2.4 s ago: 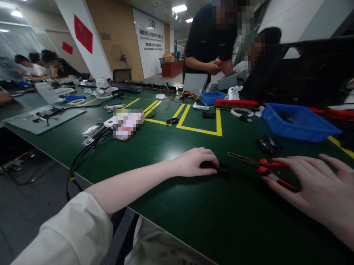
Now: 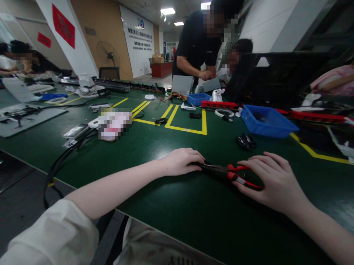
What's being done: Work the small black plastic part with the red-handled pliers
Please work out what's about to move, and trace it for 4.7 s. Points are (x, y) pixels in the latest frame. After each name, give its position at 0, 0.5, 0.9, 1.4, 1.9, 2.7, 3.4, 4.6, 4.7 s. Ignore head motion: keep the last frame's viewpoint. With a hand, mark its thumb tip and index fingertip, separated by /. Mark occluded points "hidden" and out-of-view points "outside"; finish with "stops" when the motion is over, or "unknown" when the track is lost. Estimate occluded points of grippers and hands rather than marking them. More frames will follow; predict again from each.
small black plastic part: (200, 164) (203, 165) (204, 166) (204, 167) (203, 167) (201, 166) (200, 167) (204, 170) (204, 170)
left hand: (200, 169)/(205, 167) (200, 170)/(205, 167) (201, 173)/(204, 169) (201, 173)/(205, 170) (201, 173)/(205, 170) (203, 176)/(203, 164) (203, 176)/(198, 166) (200, 174)/(207, 172) (199, 174)/(207, 172)
right hand: (237, 180)/(238, 165) (236, 180)/(237, 166) (234, 182)/(236, 169) (235, 183)/(236, 167) (234, 185)/(237, 170) (236, 184)/(238, 170) (234, 183)/(235, 169) (235, 188)/(237, 174) (235, 188)/(237, 174)

